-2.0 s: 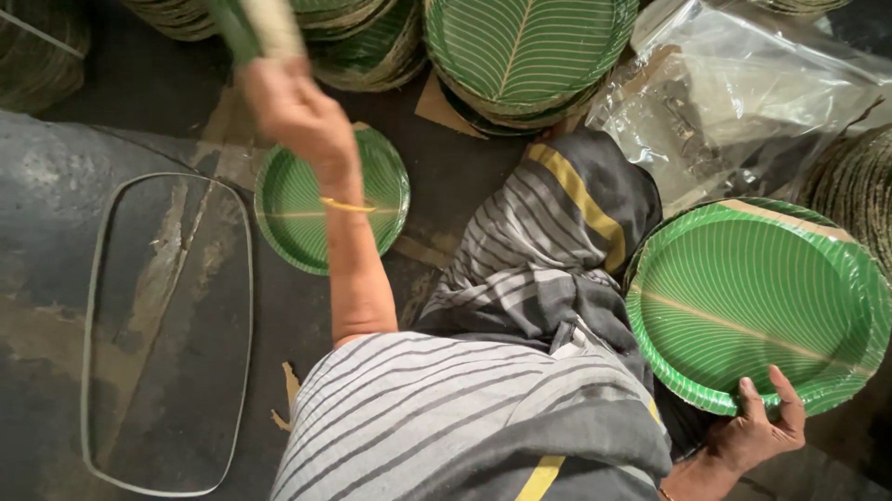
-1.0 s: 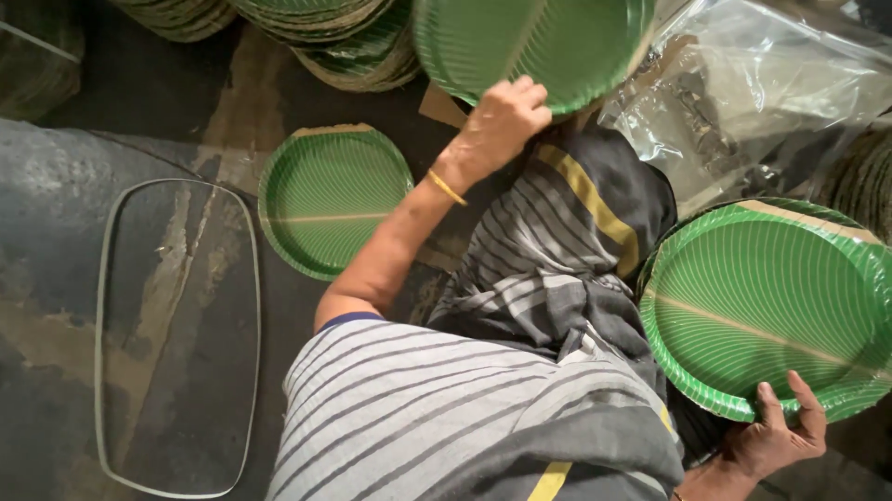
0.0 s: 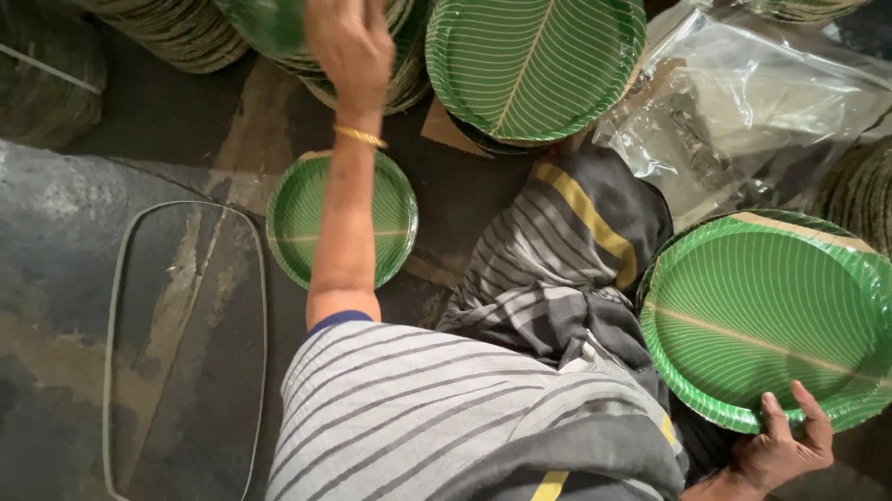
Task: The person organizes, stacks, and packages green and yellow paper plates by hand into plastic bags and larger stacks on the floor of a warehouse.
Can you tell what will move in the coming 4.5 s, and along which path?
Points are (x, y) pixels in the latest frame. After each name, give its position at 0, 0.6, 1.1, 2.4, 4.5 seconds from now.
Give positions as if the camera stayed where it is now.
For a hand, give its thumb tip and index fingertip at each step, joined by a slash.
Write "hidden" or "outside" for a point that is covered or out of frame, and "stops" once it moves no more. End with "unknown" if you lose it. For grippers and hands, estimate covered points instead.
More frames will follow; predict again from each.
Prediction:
stack of green paper plates: (769, 320) (783, 332) (801, 307) (786, 315) (763, 351)
green leaf-print paper plate: (279, 22) (784, 330) (805, 312) hidden hidden
left hand: (393, 1)/(388, 3) (684, 404)/(680, 396) (696, 392)/(700, 387) (715, 436)/(731, 385) outside
right hand: (757, 405)/(789, 392) (802, 422)/(812, 400) (805, 406)/(816, 395) (787, 394)/(786, 431) (810, 453)/(804, 463)

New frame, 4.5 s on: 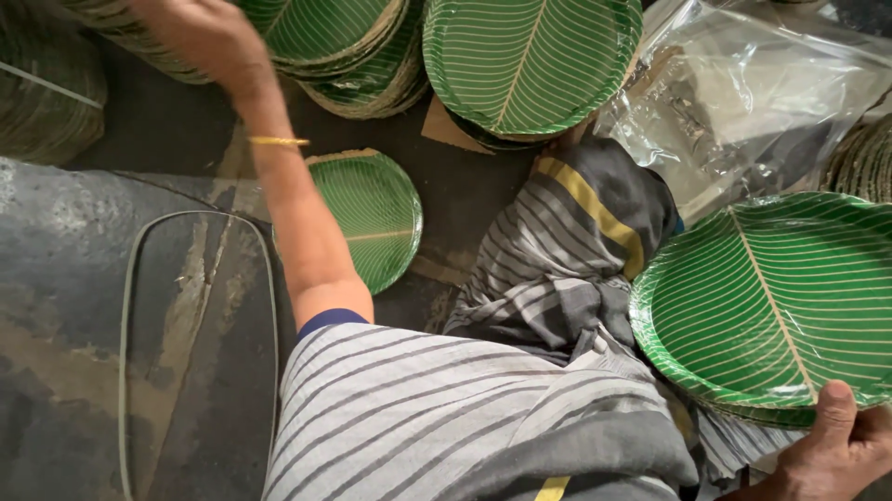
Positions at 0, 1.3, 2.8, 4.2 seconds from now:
stack of green paper plates: (774, 309) (848, 308) (867, 335) (879, 338)
left hand: outside (755, 408)/(770, 399) (760, 293)/(757, 292) (704, 253)/(748, 233)
right hand: (827, 405)/(822, 417) (846, 409)/(847, 378) (857, 354)/outside (852, 378)/outside

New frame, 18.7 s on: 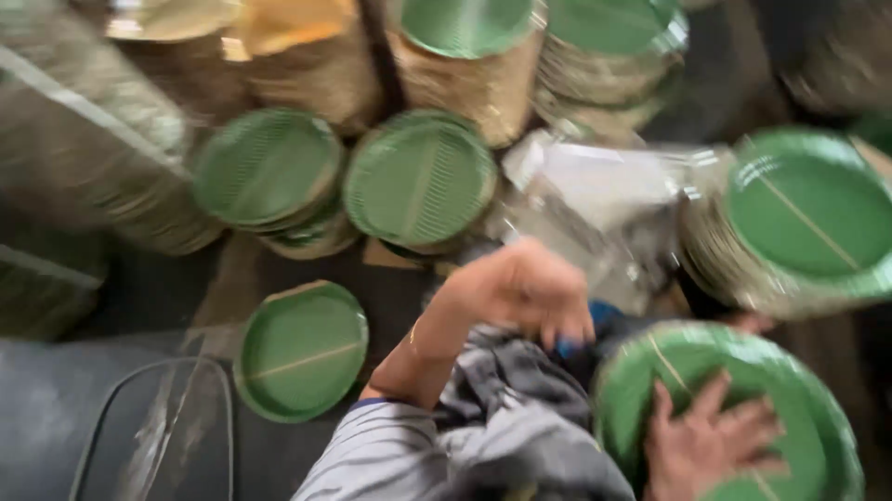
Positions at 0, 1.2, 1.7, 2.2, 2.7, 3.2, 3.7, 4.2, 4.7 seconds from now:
stack of green paper plates: (725, 417) (718, 398) (683, 408) (684, 392) (643, 323) (662, 330) (660, 322) (668, 428) (661, 449)
clear plastic bag: (585, 230) (585, 230) (585, 230) (585, 230) (585, 230) (585, 230) (585, 230) (585, 230) (546, 237)
left hand: (576, 322)/(581, 329) (701, 282)/(704, 271) (643, 409)/(655, 361) (616, 372)/(630, 356) (627, 345)/(633, 337) (655, 390)/(659, 357) (657, 406)/(670, 366) (553, 265)/(554, 260) (559, 269)/(559, 270)
right hand: (656, 380)/(724, 370) (662, 349)/(729, 341) unknown

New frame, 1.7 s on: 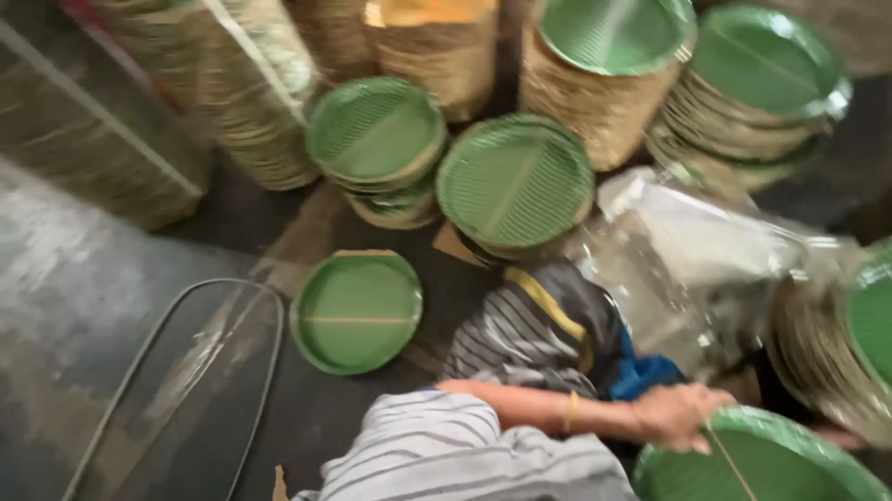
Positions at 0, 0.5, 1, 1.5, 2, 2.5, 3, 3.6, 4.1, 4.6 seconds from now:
stack of green paper plates: (753, 462) (756, 446) (746, 362) (771, 375) (771, 366) (729, 478) (724, 498) (739, 482) (735, 467) (735, 467)
clear plastic bag: (683, 285) (683, 285) (683, 285) (683, 285) (683, 285) (683, 285) (645, 242) outside (750, 390) (635, 384)
left hand: (704, 450)/(733, 405) (680, 403)/(702, 391) (727, 380)/(734, 374) (750, 437)/(765, 404) (745, 455)/(774, 416) (637, 274)/(639, 269) (638, 280)/(638, 281) (667, 333)/(668, 328) (647, 429)/(653, 420) (679, 497)/(690, 475)

